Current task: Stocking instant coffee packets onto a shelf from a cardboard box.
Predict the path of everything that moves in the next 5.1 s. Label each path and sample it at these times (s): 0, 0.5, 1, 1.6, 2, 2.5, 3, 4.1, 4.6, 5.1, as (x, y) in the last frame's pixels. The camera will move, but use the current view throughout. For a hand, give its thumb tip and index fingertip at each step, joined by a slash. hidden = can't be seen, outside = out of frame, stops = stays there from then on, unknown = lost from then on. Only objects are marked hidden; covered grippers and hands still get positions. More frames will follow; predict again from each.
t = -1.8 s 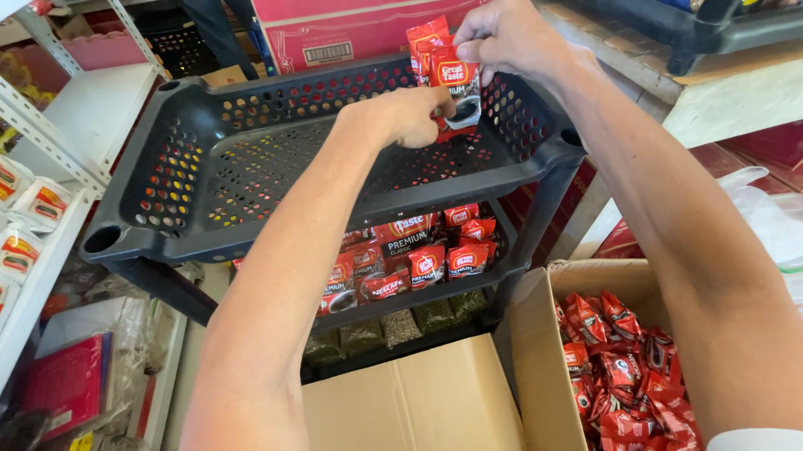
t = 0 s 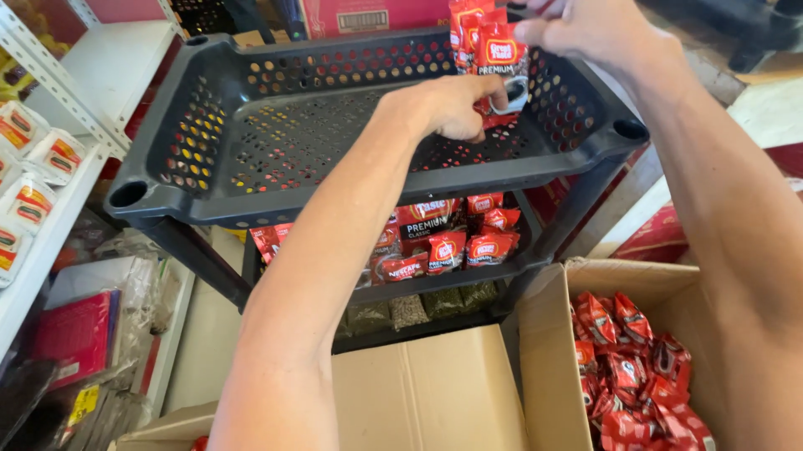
red Great Taste coffee packet: (501, 73) (513, 121) stops
red Great Taste coffee packet: hidden hidden hidden hidden hidden hidden hidden hidden (631, 351) (647, 357)
left hand: (480, 141)/(502, 106) (480, 112)/(494, 96) (664, 287)/(693, 279) (635, 394)/(650, 387) (620, 397)/(632, 385) (606, 381)/(630, 375) (608, 377)/(631, 369) (613, 369)/(624, 348) (610, 353)/(602, 327) (608, 352)/(607, 334)

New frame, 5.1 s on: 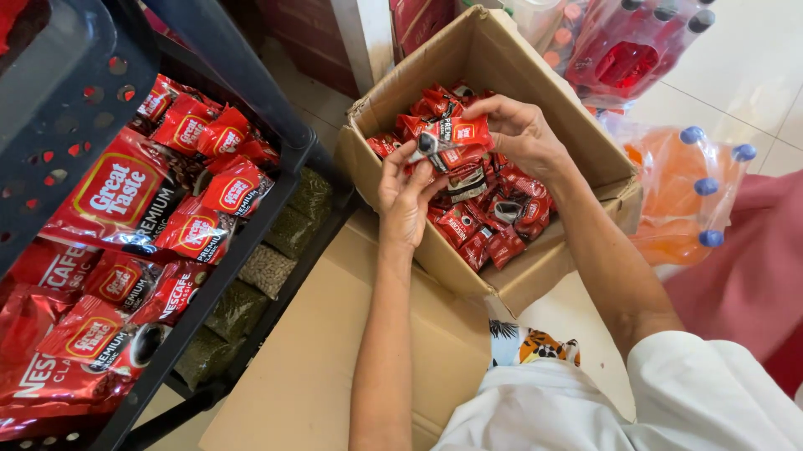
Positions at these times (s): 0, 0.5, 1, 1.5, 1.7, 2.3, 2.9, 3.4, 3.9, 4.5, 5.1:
red Great Taste coffee packet: (453, 140) (444, 129) (455, 141) (446, 141) (435, 141) (444, 142) (443, 139) (444, 142) (450, 144) (443, 150) (443, 148)
left hand: (424, 163)/(416, 144) (422, 168)/(412, 166) (437, 169)/(423, 152) (434, 164)/(420, 155) (433, 166)/(412, 139) (438, 167)/(420, 150) (438, 166)/(425, 145) (438, 164)/(426, 156) (444, 169)/(430, 152) (444, 164)/(429, 162) (443, 165)/(421, 141)
right hand: (483, 144)/(469, 117) (471, 135)/(464, 122) (475, 131)/(474, 121) (476, 138)/(477, 125) (462, 157)/(452, 128) (459, 154)/(461, 141) (463, 153)/(461, 137) (463, 151)/(461, 136) (465, 152)/(464, 137) (461, 156)/(464, 143) (456, 158)/(461, 145)

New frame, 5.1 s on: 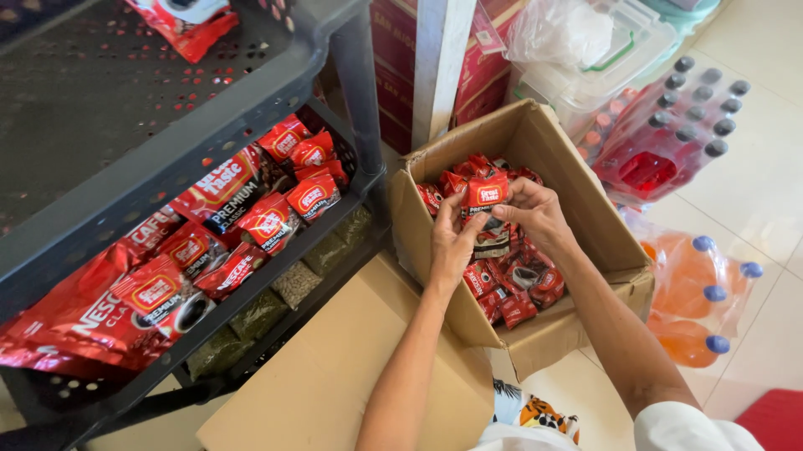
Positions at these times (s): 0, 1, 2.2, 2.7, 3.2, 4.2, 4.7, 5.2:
red Great Taste coffee packet: (487, 199) (435, 215) outside outside outside outside outside outside
left hand: (484, 213)/(468, 190) (456, 228)/(424, 186) outside outside outside (151, 29)/outside (135, 16)/outside (274, 98)/(279, 76)
right hand: (496, 210)/(503, 200) (458, 206)/(454, 194) (315, 59)/(309, 7) outside outside outside unknown

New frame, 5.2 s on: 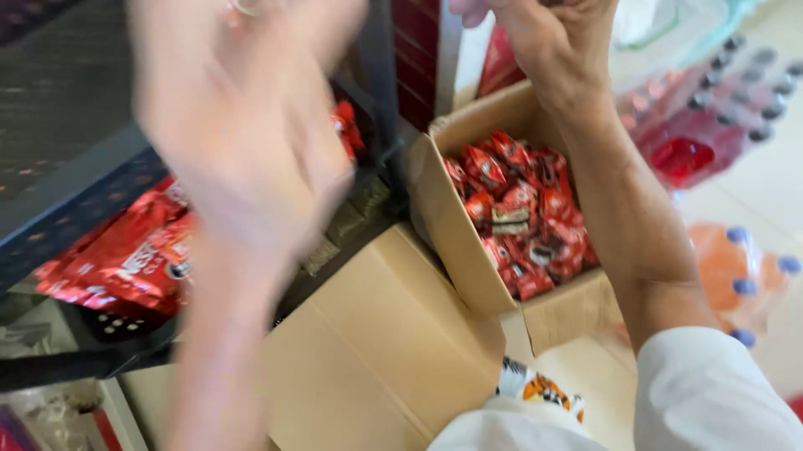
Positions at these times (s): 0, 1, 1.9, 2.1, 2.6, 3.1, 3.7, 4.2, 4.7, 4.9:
red Great Taste coffee packet: hidden hidden (512, 175) (506, 166) (511, 174) (513, 181) (514, 192) (517, 193) stops
left hand: (315, 52)/(321, 31) (479, 197)/(474, 173) (485, 184)/(465, 152) (495, 190)/(487, 166) (495, 184)/(490, 177) (503, 185)/(491, 185) (515, 194)/(505, 178) (522, 194)/(505, 183) (524, 198)/(513, 183) (523, 196)/(512, 187)
right hand: outside/(475, 6) (494, 159)/(495, 145) (520, 177)/(519, 158) (519, 173)/(518, 156) (521, 179)/(520, 162) (527, 171)/(527, 169) (527, 175)/(528, 173) (533, 171)/(533, 169) stops

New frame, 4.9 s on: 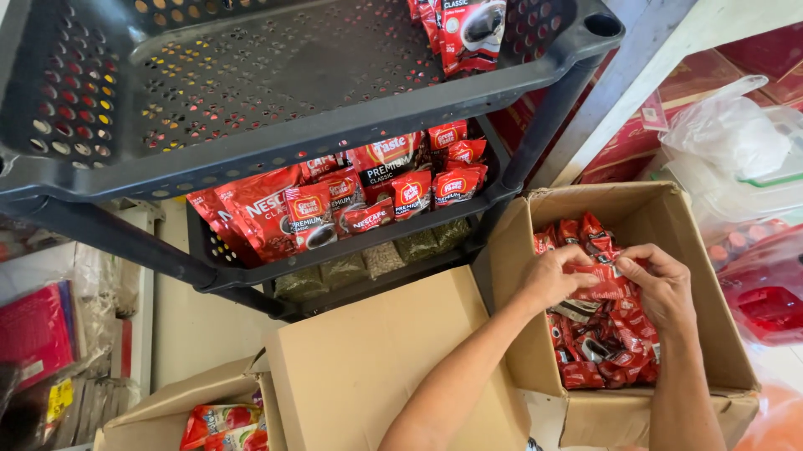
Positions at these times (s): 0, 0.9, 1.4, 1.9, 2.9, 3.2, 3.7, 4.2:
red Great Taste coffee packet: (598, 278) (604, 257) (606, 253) (606, 245) (605, 243) (606, 250) (607, 258) (619, 260)
left hand: (600, 282)/(590, 271) (594, 258)/(590, 249) (604, 260)/(592, 250) (598, 253)/(595, 240) (589, 247)/(586, 242) (587, 250)/(584, 245) (588, 251)/(591, 248) (620, 274)/(621, 252)
right hand: (622, 262)/(623, 257) (639, 266)/(643, 230) (638, 252)/(655, 240) (632, 250)/(631, 236) (632, 254)/(631, 241) (632, 250)/(637, 236) (637, 253)/(645, 233) (649, 251)/(649, 248)

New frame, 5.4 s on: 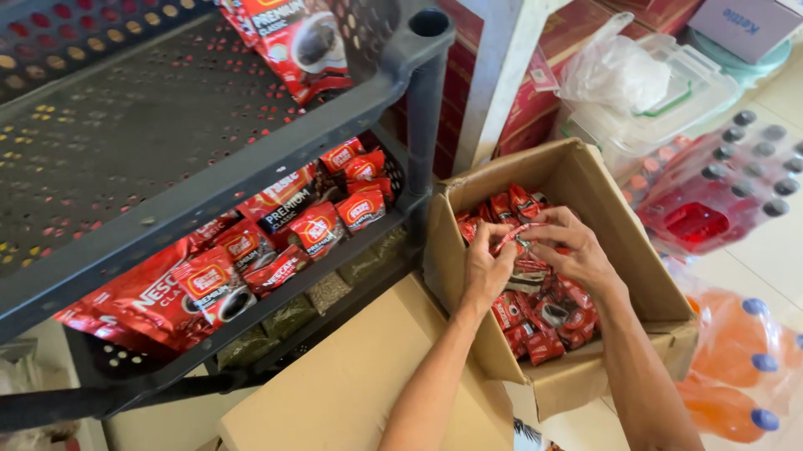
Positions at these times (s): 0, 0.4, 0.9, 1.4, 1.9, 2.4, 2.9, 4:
red Great Taste coffee packet: (514, 238) (518, 240) (521, 248) (520, 241) (521, 227) (505, 217) (352, 127) (318, 26)
left hand: (513, 240)/(508, 231) (502, 232)/(503, 232) (513, 246)/(508, 238) (523, 253)/(496, 220) (500, 235)/(482, 208) (509, 229)/(498, 203) (387, 176)/(355, 144) (287, 26)/outside
right hand: (534, 255)/(525, 238) (534, 240)/(532, 232) (542, 228)/(548, 211) (547, 223)/(548, 218) (540, 221)/(549, 211) (533, 230)/(539, 227) (533, 233)/(521, 222) outside

